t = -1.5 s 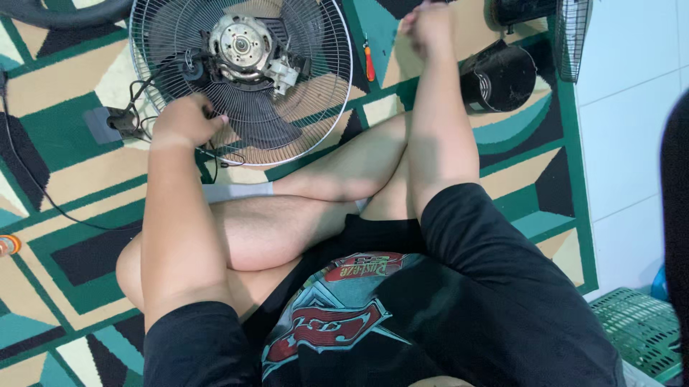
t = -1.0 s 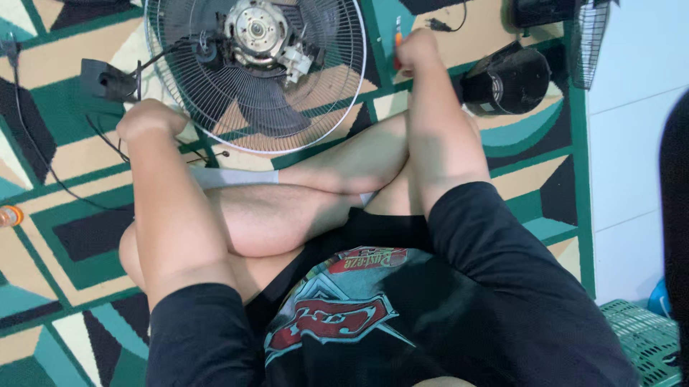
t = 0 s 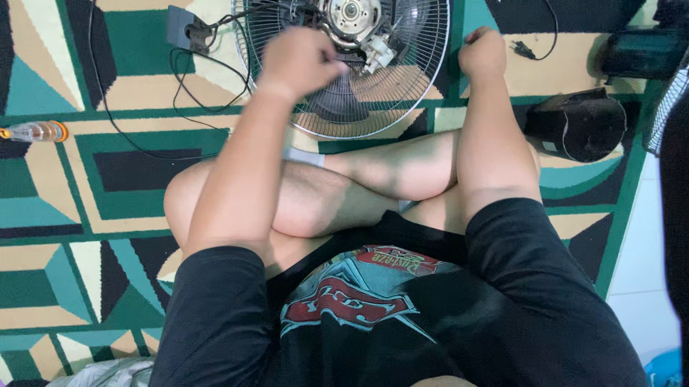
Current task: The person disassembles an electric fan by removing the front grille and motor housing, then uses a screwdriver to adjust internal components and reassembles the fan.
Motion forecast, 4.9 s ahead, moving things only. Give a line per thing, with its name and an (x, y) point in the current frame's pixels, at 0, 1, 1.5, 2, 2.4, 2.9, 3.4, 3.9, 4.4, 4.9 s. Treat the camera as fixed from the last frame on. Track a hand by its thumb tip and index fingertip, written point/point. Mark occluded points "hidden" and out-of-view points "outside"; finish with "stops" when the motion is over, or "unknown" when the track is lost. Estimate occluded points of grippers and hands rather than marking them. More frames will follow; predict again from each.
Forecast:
white plastic oscillation gearbox: (377, 52) (387, 34) (388, 23) (383, 30) (375, 31) (377, 23) (386, 1) (375, 19) (375, 54) (375, 58)
left hand: (342, 70)/(329, 60) (381, 50)/(385, 54) (380, 59)/(369, 52) (329, 50)/(319, 38) (341, 46)/(338, 24) (339, 28)/(333, 22) (360, 40)/(342, 29) (336, 52)/(325, 44) (333, 81)/(328, 67) (328, 77)/(327, 67)
right hand: (470, 44)/(471, 41) (387, 68)/(403, 25) (387, 51)/(401, 5) (399, 38)/(389, 15) (394, 35)/(380, 20) (390, 44)/(385, 7) (380, 31)/outside (380, 39)/(384, 10) (405, 68)/(426, 30) (395, 81)/(406, 45)

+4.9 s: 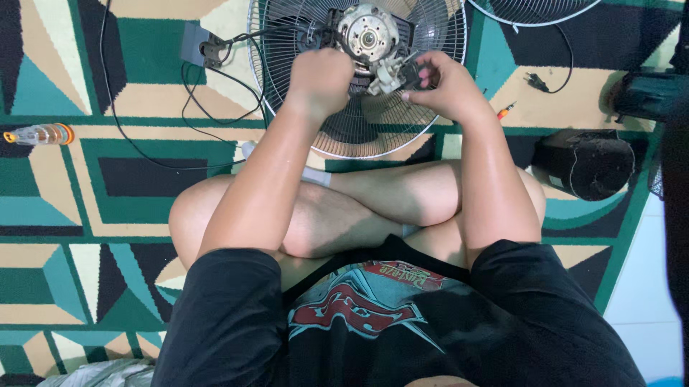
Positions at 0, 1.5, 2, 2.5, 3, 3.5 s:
white plastic oscillation gearbox: (388, 75) (394, 17) (367, 28) (358, 30) (368, 31) (370, 32)
right hand: (406, 100)/(418, 65) (413, 7)/(411, 21) (366, 48)/(375, 35) (417, 65)/(421, 30) (395, 66)/(398, 50) (392, 60)/(393, 57)

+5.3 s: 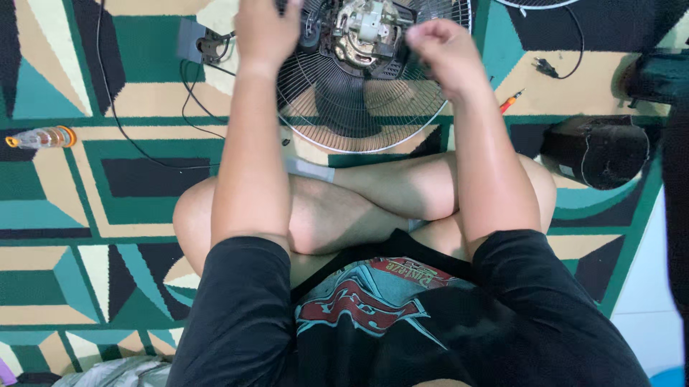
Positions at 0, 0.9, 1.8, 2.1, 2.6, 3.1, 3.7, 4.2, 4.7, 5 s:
electric fan head with wire grille and motor: (361, 47) (357, 50) (360, 65) (360, 65) (360, 65) (358, 67) stops
white plastic oscillation gearbox: (369, 24) (369, 24) (369, 24) (369, 24) (369, 24) (369, 53) (367, 57) (371, 57) (373, 65) (375, 66)
left hand: outside (272, 41)/(257, 60) (287, 56)/(242, 34) (312, 41)/(286, 14) (336, 59)/(335, 41) (350, 59)/(355, 42) (357, 71)/(359, 52) (350, 63)/(360, 53) (357, 84)/(358, 34) (358, 63)/(357, 35)
right hand: (418, 36)/(421, 39) (452, 40)/(450, 53) (527, 59)/(520, 66) (488, 86)/(498, 91) (500, 74)/(504, 74) (481, 92)/(490, 82) (463, 55)/(468, 51) (401, 62)/(402, 55) (429, 60)/(427, 56) (436, 52)/(436, 49)

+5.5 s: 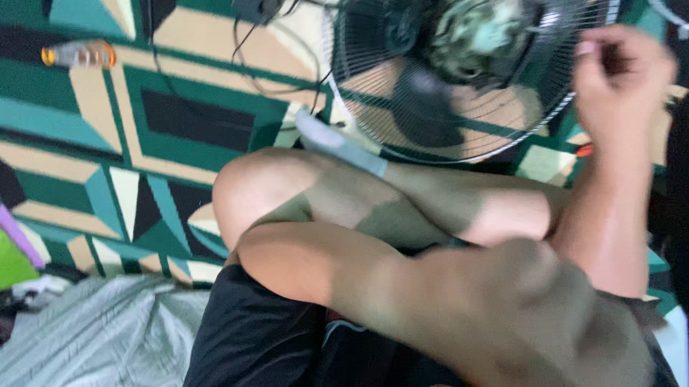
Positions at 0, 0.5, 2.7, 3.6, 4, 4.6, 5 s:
electric fan head with wire grille and motor: (468, 43) (468, 43) (443, 44) stops
white plastic oscillation gearbox: (497, 28) (497, 28) (449, 35) (472, 26) stops
left hand: (508, 273)/(507, 270) (537, 341)/(520, 339) (468, 58)/(487, 28) (472, 52)/(486, 18) (472, 49)/(487, 11) (472, 53)/(486, 23) (471, 54)/(485, 27)
right hand: (587, 47)/(584, 48) (576, 57)/(577, 56) outside (492, 40)/(502, 42) (485, 36)/(508, 39) (483, 37)/(497, 43) (489, 44)/(497, 40)

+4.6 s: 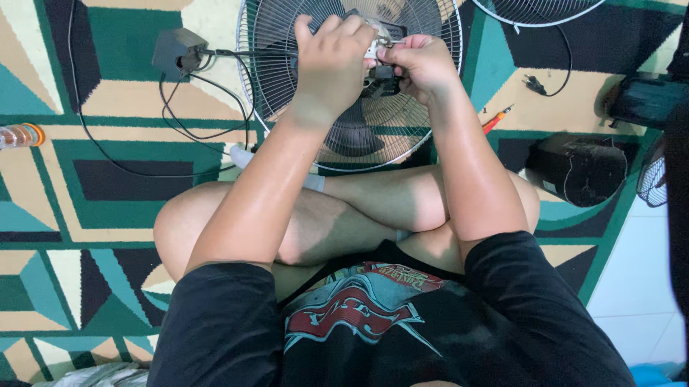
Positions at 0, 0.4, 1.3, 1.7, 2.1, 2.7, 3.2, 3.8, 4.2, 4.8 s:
red and orange screwdriver: (494, 121) (494, 121) (494, 121) (494, 121) (494, 121) (494, 121) (522, 95) (441, 47) (424, 49) (425, 42)
right hand: (381, 51)/(393, 54) (388, 55)/(394, 52) (386, 51)/(386, 53) (387, 53)/(387, 52) (388, 51)/(388, 52) (505, 83)/(514, 83) (524, 81)/(527, 88) (438, 54)/(449, 38) (422, 56)/(431, 41) (422, 39)/(435, 37)

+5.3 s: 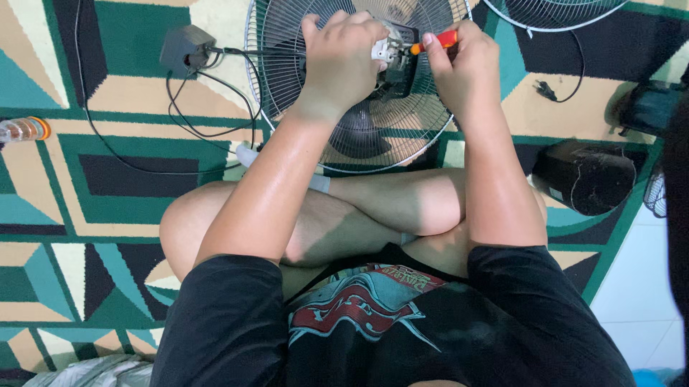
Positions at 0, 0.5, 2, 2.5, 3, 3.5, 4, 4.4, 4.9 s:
electric fan head with wire grille and motor: (362, 65) (362, 65) (368, 62) (367, 62) (370, 61) (376, 61) stops
red and orange screwdriver: (433, 43) (432, 45) (466, 45) (464, 45) (500, 42) (536, 39) (518, 53) (526, 55) (525, 59)
left hand: (381, 64)/(385, 37) (381, 64)/(383, 39) (377, 66)/(383, 39) (376, 65)/(383, 38) (382, 67)/(387, 33) (411, 50)/(413, 39) (404, 55)/(409, 40) (400, 55)/(406, 38) (398, 59)/(401, 49)
right hand: (429, 37)/(444, 45) (425, 38)/(440, 46) (432, 44)/(433, 43) (432, 43)/(433, 44) (464, 35)/(461, 34) (478, 32)/(476, 27) (450, 62)/(460, 45) (454, 63)/(462, 52) (454, 67)/(460, 56)

